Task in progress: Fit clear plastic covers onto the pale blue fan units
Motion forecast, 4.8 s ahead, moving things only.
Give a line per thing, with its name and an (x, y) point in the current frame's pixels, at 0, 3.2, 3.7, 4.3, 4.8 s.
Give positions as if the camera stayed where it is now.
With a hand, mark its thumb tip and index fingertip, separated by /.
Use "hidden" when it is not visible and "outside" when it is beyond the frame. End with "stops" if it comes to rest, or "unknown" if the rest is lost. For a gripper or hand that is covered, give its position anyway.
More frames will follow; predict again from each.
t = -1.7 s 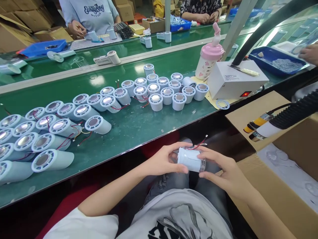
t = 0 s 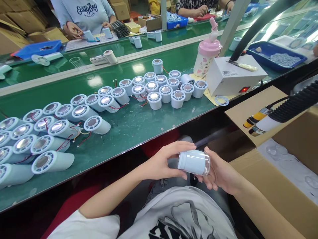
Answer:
pale blue fan unit: (192, 162) (185, 43) stops
pale blue fan unit: (97, 125) hidden (189, 162) (199, 152) (199, 154)
right hand: (201, 149)/(195, 170) (206, 170)/(193, 147) (198, 161)/(195, 155) (206, 148)/(209, 157) (206, 169)/(203, 151)

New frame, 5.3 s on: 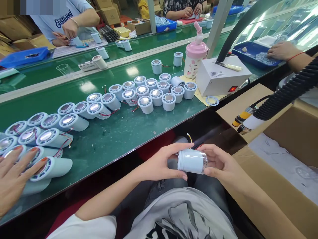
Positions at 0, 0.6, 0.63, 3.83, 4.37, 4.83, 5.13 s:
pale blue fan unit: (190, 161) (191, 161) (191, 161) (184, 47) stops
pale blue fan unit: hidden hidden hidden (170, 100) (192, 162) (192, 161) (195, 154)
clear plastic cover: hidden hidden hidden hidden (210, 148) (210, 150) (206, 158)
left hand: (189, 181)/(194, 145) (189, 182)/(195, 146) (189, 182)/(195, 146) (174, 98)/(169, 93) (204, 150)/(209, 155) (201, 147)/(200, 155) (205, 161)/(202, 150)
right hand: (202, 169)/(197, 152) (202, 151)/(196, 156) (202, 151)/(196, 157) unknown

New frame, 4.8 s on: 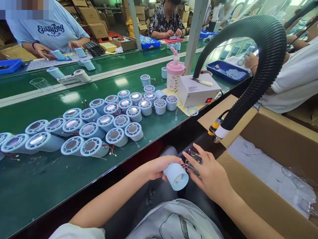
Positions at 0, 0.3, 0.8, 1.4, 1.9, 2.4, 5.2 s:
pale blue fan unit: (176, 176) (178, 168) (185, 170) (184, 175) (185, 177) (186, 179) hidden
clear plastic cover: (194, 161) (190, 171) (191, 171) (192, 176) (194, 179) (196, 181) hidden
pale blue fan unit: (134, 131) (134, 131) (134, 131) (134, 131) (134, 131) (134, 131) (131, 137)
left hand: (183, 160)/(183, 169) (187, 175)/(184, 163) (187, 187)/(189, 159) (183, 199)/(187, 158) (181, 203)/(189, 161) (182, 201)/(190, 164) (147, 140)/(133, 134)
right hand: (194, 169)/(184, 157) (188, 174)/(190, 180) (195, 166)/(197, 174) (194, 187)/(191, 167) (196, 178)/(191, 166) (196, 165)/(191, 175) unknown

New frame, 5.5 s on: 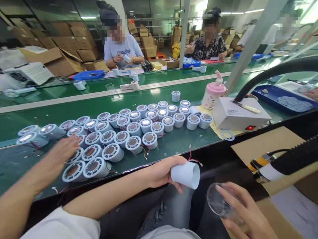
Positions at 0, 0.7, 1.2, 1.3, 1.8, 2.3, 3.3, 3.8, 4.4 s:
pale blue fan unit: (185, 175) (201, 185) (205, 183) (206, 184) (208, 189) (208, 192) (248, 179) (250, 186) (244, 198)
clear plastic cover: (221, 201) (211, 193) (213, 191) (215, 192) (217, 198) (217, 200) (250, 190) (253, 199) (246, 211)
left hand: (187, 160)/(188, 168) (203, 210)/(208, 179) (206, 198)/(205, 173) (206, 201)/(208, 174) (204, 216)/(213, 177) (202, 217)/(212, 179) (247, 186)/(252, 164) (239, 200)/(252, 178) (230, 212)/(233, 185)
right hand: (225, 212)/(216, 189) (212, 185)/(218, 200) (213, 202)/(209, 184) (214, 204)/(211, 187) (219, 206)/(215, 186) (222, 191)/(215, 187) (252, 182)/(239, 178) (254, 186)/(239, 191) (240, 233)/(250, 203)

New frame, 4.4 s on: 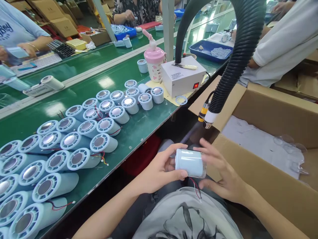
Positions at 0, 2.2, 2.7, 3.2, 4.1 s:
pale blue fan unit: hidden hidden hidden (123, 146) (174, 165)
left hand: (189, 175)/(189, 149) (118, 142)/(116, 137) (118, 131)/(100, 129) (112, 139)/(125, 138) (182, 182)/(179, 154)

